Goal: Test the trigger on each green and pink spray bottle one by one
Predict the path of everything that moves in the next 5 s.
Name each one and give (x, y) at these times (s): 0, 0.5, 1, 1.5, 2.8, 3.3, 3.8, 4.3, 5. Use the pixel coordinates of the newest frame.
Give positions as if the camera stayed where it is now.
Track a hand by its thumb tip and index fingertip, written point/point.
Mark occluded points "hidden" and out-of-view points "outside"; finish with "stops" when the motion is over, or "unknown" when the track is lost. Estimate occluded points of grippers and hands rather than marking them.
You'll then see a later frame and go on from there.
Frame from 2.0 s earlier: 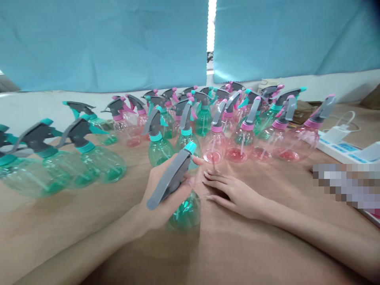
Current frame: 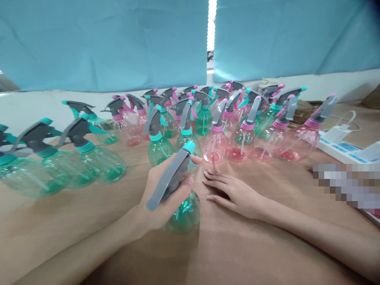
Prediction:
green spray bottle with grey trigger: hidden (180, 196) (180, 196) (180, 196) hidden (184, 194) (184, 194) (174, 195) (126, 165)
right hand: (210, 200)/(202, 184) (210, 200)/(202, 183) (210, 200)/(203, 183) (210, 200)/(202, 183) (210, 199)/(201, 183) (209, 199)/(202, 182) (210, 199)/(202, 182) (205, 193)/(200, 187) (159, 162)/(167, 138)

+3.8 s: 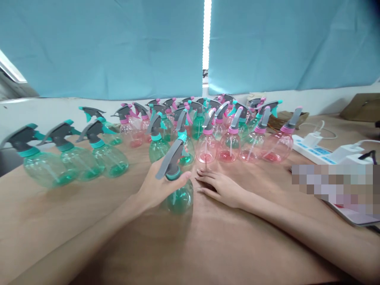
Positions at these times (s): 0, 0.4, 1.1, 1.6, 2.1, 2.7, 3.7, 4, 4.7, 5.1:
green spray bottle with grey trigger: (176, 183) (169, 183) (130, 160) (135, 154) (135, 151) stops
green spray bottle with grey trigger: (158, 144) (158, 144) (158, 144) (159, 149) (159, 150) (158, 155) (174, 201) (189, 193) (174, 178) (174, 177)
left hand: (188, 171)/(186, 156) (174, 179)/(174, 172) (134, 154)/(128, 148) (138, 148)/(131, 139) (137, 144)/(131, 136) (134, 167)/(124, 151) (192, 187)/(187, 157) (202, 173)/(205, 161) (181, 163)/(189, 149) (182, 162)/(189, 149)
right hand: (200, 192)/(195, 179) (196, 187)/(193, 183) (158, 159)/(166, 140) (151, 157)/(164, 142) (152, 158)/(164, 147) (151, 164)/(164, 151) (163, 226)/(171, 190) (183, 225)/(184, 181) (208, 189)/(202, 176) (209, 189)/(202, 177)

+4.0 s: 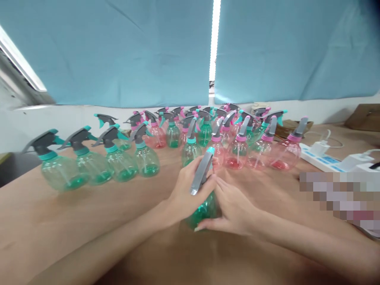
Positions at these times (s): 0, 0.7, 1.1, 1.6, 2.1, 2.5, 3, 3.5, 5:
green spray bottle with grey trigger: (203, 198) (188, 182) stops
left hand: (217, 178)/(219, 166) (194, 168)/(201, 155) (195, 167)/(202, 155) (194, 168)/(201, 156) (194, 173)/(204, 153) (194, 172)/(201, 161) (194, 174)/(202, 163) (195, 173)/(200, 154) (195, 166)/(200, 154)
right hand: (197, 231)/(196, 186) (218, 195)/(211, 182) (219, 195)/(211, 184) stops

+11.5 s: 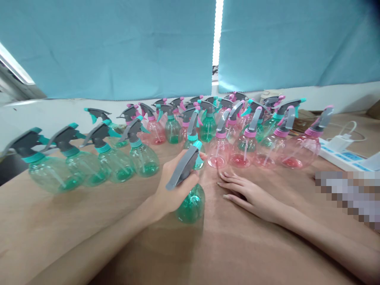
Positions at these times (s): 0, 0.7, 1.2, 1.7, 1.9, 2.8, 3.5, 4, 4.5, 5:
left hand: (198, 173)/(205, 159) (198, 174)/(206, 159) (197, 174)/(206, 162) (196, 178)/(202, 175) (195, 179)/(201, 175) (199, 172)/(198, 173) unknown

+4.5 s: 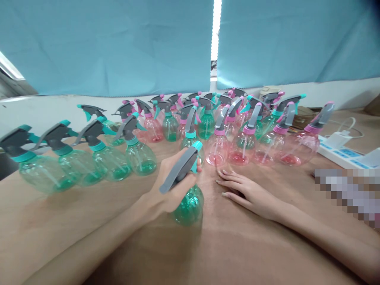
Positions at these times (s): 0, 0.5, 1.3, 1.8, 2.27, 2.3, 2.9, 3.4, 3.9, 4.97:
green spray bottle with grey trigger: (186, 192) (188, 189) (174, 189) (163, 157) (164, 151) (165, 151) (163, 148) stops
green spray bottle with grey trigger: (191, 140) (191, 140) (191, 140) (191, 140) (191, 140) (191, 140) (191, 140) (181, 148) (183, 152) (217, 219)
left hand: (194, 175)/(199, 174) (198, 167)/(199, 156) (163, 188)/(157, 161) (145, 205)/(146, 206) (146, 204)/(147, 204) (146, 203)/(147, 204) (147, 201)/(150, 199) (150, 198)/(151, 197) (151, 198)/(152, 195) (202, 178)/(201, 176)
right hand: (226, 196)/(216, 183) (225, 198)/(218, 178) (166, 204)/(175, 183) (157, 167)/(167, 138) (160, 159)/(168, 135) (160, 159)/(168, 135) (160, 166)/(165, 142) (187, 146)/(195, 131) (182, 151)/(195, 146) (226, 218)/(217, 188)

